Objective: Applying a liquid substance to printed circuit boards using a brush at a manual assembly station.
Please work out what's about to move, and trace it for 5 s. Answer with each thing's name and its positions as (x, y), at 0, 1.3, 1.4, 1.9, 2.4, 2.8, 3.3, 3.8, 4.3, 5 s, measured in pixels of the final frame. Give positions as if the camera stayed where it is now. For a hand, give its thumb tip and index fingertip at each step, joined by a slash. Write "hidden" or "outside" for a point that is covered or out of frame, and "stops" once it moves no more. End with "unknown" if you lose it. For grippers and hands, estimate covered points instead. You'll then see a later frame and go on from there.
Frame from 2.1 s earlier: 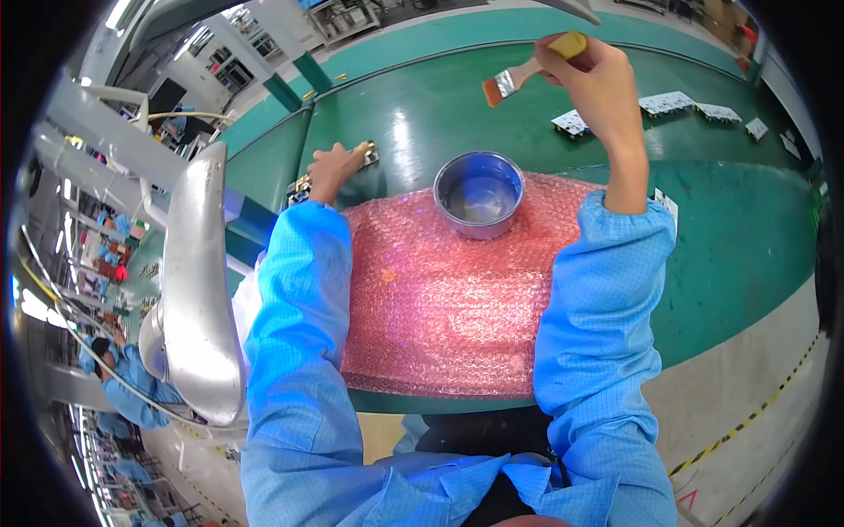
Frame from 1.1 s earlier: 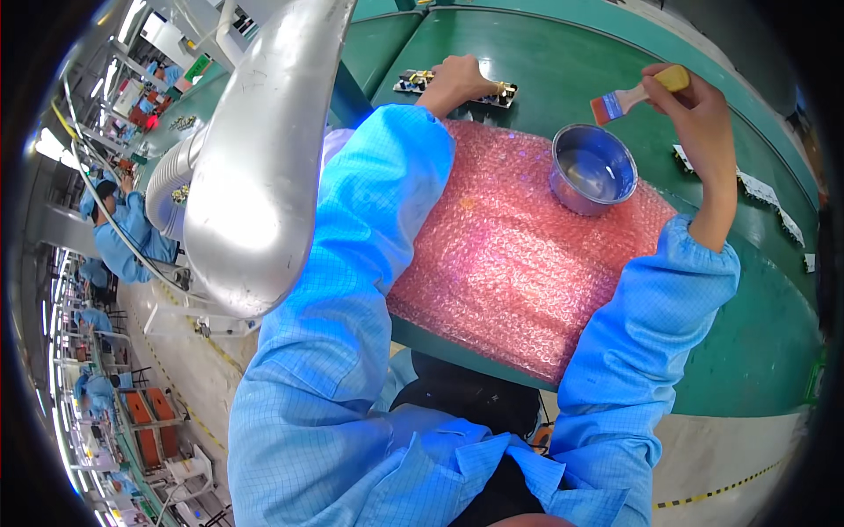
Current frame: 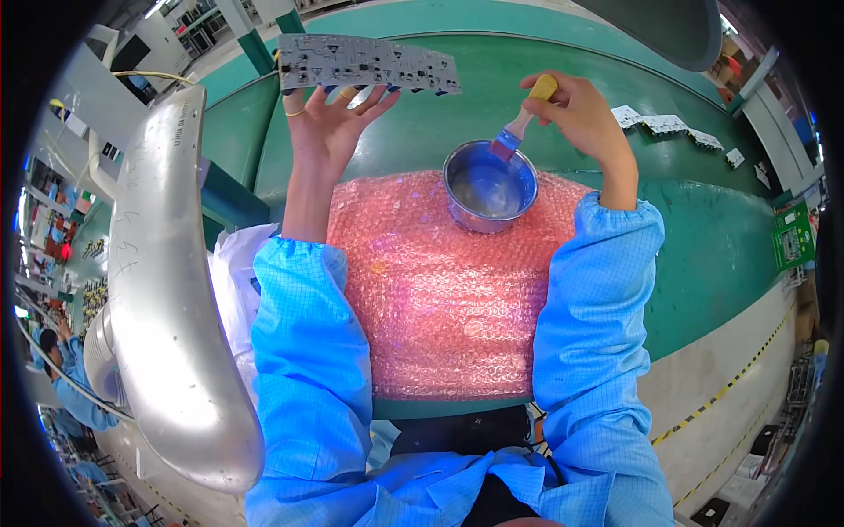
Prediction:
flat brush with yellow handle: (524, 119) (457, 44) (448, 55) (504, 59) (555, 69) (568, 64) (458, 45) (551, 55) (539, 75) (515, 68)
long white circuit board: (369, 65) (428, 82) (430, 81) (410, 70) (393, 65) (398, 68) (446, 86) (408, 70) (379, 63) (392, 66)
left hand: (299, 78)/(344, 67) (366, 89)/(410, 67) (367, 90)/(413, 65) (346, 83)/(388, 59) (302, 83)/(369, 60) (305, 82)/(369, 63) (380, 85)/(433, 65) (321, 82)/(376, 54) (298, 82)/(354, 56) (309, 81)/(360, 66)
right hand: (529, 105)/(528, 92) (520, 38)/(503, 22) (507, 40)/(487, 25) (536, 48)/(526, 41) (577, 58)/(571, 53) (582, 58)/(579, 52) (508, 38)/(492, 26) (585, 52)/(576, 46) (550, 81)/(540, 65) (528, 75)/(518, 55)

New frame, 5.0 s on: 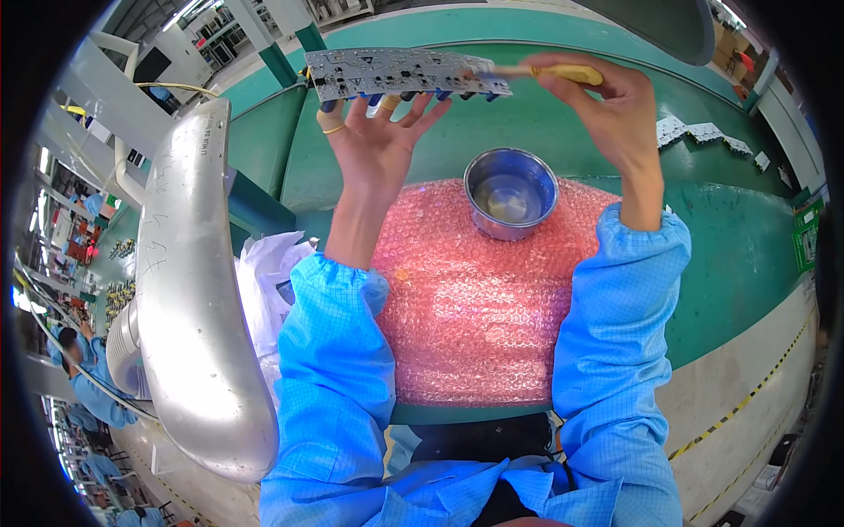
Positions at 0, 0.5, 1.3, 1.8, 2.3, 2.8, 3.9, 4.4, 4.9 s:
flat brush with yellow handle: (530, 71) (497, 76) (501, 84) (500, 75) (530, 27) (557, 46) (532, 76) (506, 85) (505, 95)
long white circuit board: (409, 74) (435, 82) (429, 81) (423, 88) (446, 78) (630, 118) stops
small white circuit board: (677, 233) (677, 233) (677, 233) (677, 233) (677, 233) (677, 233) (724, 260) (397, 237) (413, 248)
left hand: (325, 91)/(378, 75) (345, 91)/(407, 76) (373, 93)/(403, 80) (348, 97)/(385, 85) (438, 110)/(438, 88) (514, 190)/(514, 180) (698, 265)/(710, 233) (362, 217)/(406, 215) (418, 274)/(405, 236)
right hand: (544, 78)/(533, 58) (510, 88)/(499, 68) (517, 94)/(503, 67) (509, 87)/(498, 63) (535, 41)/(528, 17) (551, 59)/(544, 40) (531, 81)/(527, 65) (512, 84)/(505, 70) (512, 90)/(505, 78)

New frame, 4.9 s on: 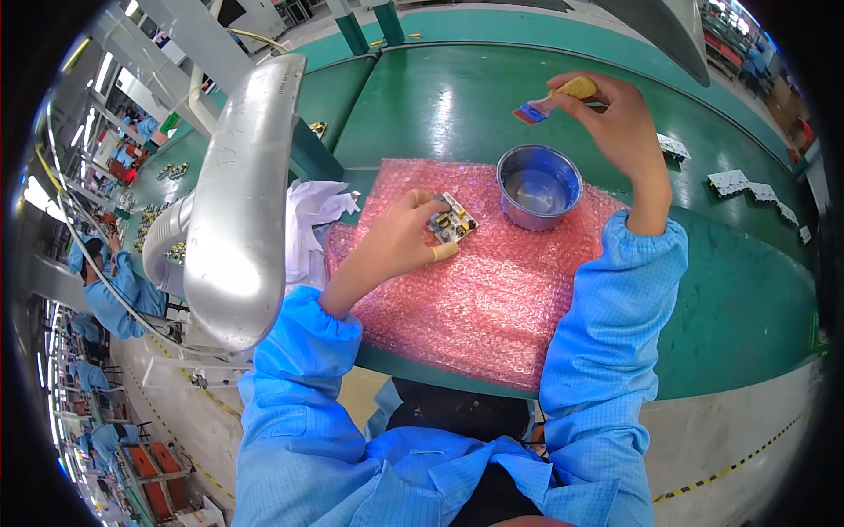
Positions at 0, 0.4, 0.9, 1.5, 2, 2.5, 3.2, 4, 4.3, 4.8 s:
flat brush with yellow handle: (554, 100) (550, 105) (552, 144) (575, 113) (598, 104) (517, 72) (550, 69) (519, 85) (501, 69) (487, 87)
small white circuit board: (451, 219) (450, 217) (439, 95) (444, 60) (456, 67) (479, 75) (481, 79) (462, 77) (472, 79) (451, 81)
left hand: (450, 243)/(446, 207) (451, 232)/(445, 211) (410, 99)/(430, 98) (407, 72)/(440, 73) (420, 78)/(455, 76) (443, 82)/(479, 80) (450, 86)/(481, 86) (440, 85)/(464, 85) (446, 88)/(472, 87) (429, 89)/(455, 89)
right hand: (560, 97)/(556, 85) (556, 102)/(551, 89) (554, 137)/(555, 132) (580, 108)/(584, 104) (612, 94)/(610, 86) (546, 57)/(544, 49) (574, 62)/(573, 57) (532, 91)/(525, 79) (516, 81)/(510, 67) (500, 93)/(495, 79)

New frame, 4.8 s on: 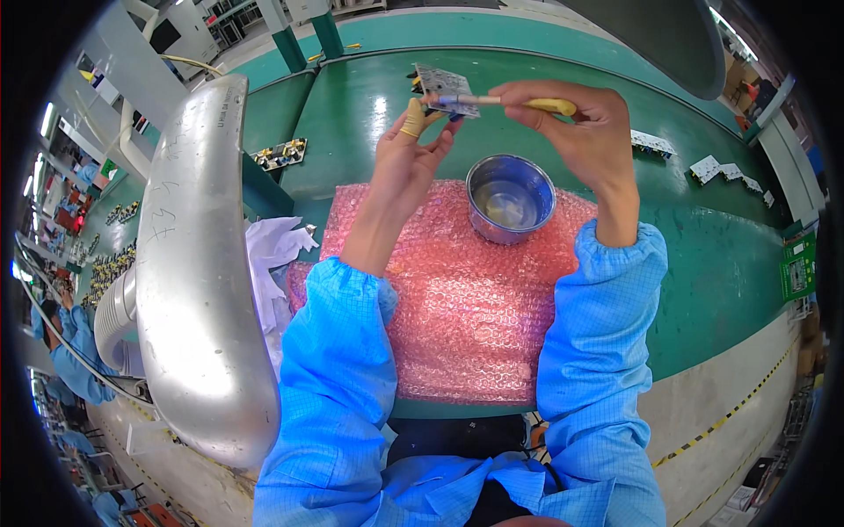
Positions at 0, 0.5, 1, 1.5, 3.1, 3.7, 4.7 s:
flat brush with yellow handle: (498, 101) (554, 77) (575, 77) (555, 87) (531, 104) (527, 146) (521, 138)
small white circuit board: (446, 92) (443, 120) hidden hidden (598, 128) stops
long white circuit board: (278, 155) (278, 155) (278, 155) (289, 149) (305, 160) (370, 75) (367, 77)
left hand: (412, 102)/(439, 101) (413, 119)/(426, 121) (429, 120)/(429, 119) (307, 139)/(285, 138) (315, 158)/(297, 153) (349, 80)/(349, 80) (318, 91)/(362, 76)
right hand: (515, 109)/(509, 92) (559, 80)/(559, 67) (580, 81)/(582, 65) (564, 85)/(562, 74) (532, 110)/(530, 90) (528, 136)/(526, 124) (528, 124)/(532, 116)

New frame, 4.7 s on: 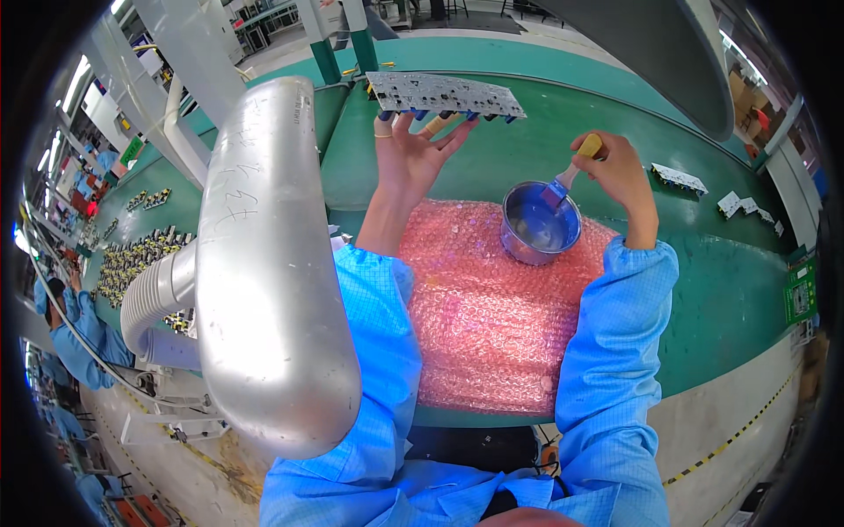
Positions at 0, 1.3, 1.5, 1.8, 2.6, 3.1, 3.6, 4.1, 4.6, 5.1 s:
flat brush with yellow handle: (571, 171) (598, 119) (546, 100) (509, 108) (562, 112) (607, 119) (523, 97) (616, 122) (639, 125) (623, 119)
long white circuit board: (446, 96) (470, 100) (500, 112) (505, 118) (490, 117) (492, 110) (540, 130) (539, 125) (385, 135) (376, 163)
left hand: (386, 102)/(427, 93) (394, 103)/(443, 99) (425, 110)/(468, 106) (446, 117)/(488, 111) (414, 107)/(465, 98) (391, 108)/(450, 92) (457, 116)/(502, 117) (433, 109)/(483, 106) (433, 107)/(483, 100) (429, 104)/(481, 93)
right hand: (579, 159)/(582, 151) (618, 116)/(613, 108) (590, 96)/(579, 84) (552, 97)/(540, 86) (593, 104)/(589, 95) (624, 112)/(622, 105) (565, 96)/(555, 81) (632, 116)/(630, 110) (652, 126)/(653, 117) (634, 133)/(630, 119)

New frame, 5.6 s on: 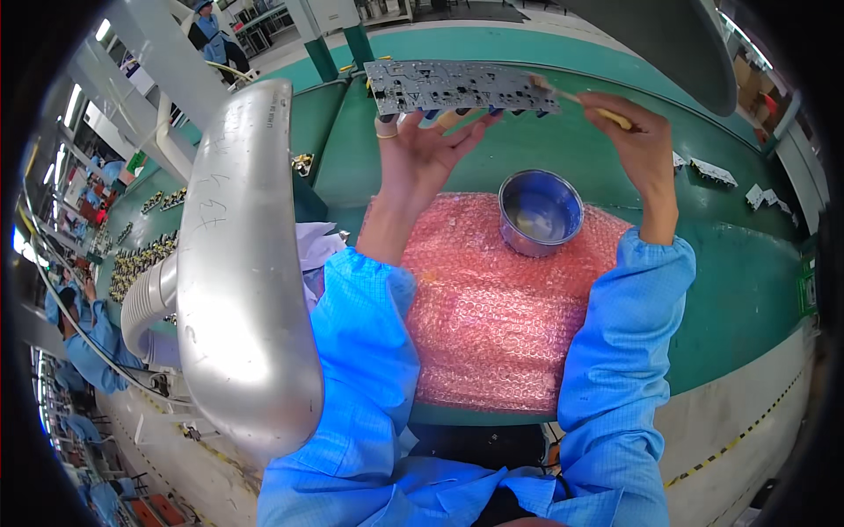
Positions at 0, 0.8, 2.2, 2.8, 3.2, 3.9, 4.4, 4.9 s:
flat brush with yellow handle: (580, 101) (561, 112) (532, 93) (528, 118) (532, 117) (579, 93) (592, 99) (572, 89)
long white circuit board: (462, 88) (454, 88) (496, 103) (470, 93) (473, 92) (447, 116) (463, 147) (463, 147)
left hand: (374, 97)/(436, 84) (388, 97)/(443, 88) (441, 105)/(481, 101) (432, 104)/(463, 99) (434, 104)/(462, 98) (410, 113)/(446, 108) (381, 145)/(366, 134) (360, 152)/(334, 149)
right hand: (599, 112)/(593, 96) (572, 119)/(566, 102) (555, 109)/(551, 82) (549, 126)/(541, 98) (556, 126)/(549, 100) (612, 90)/(609, 80) (610, 92)/(609, 81) (594, 83)/(591, 72)

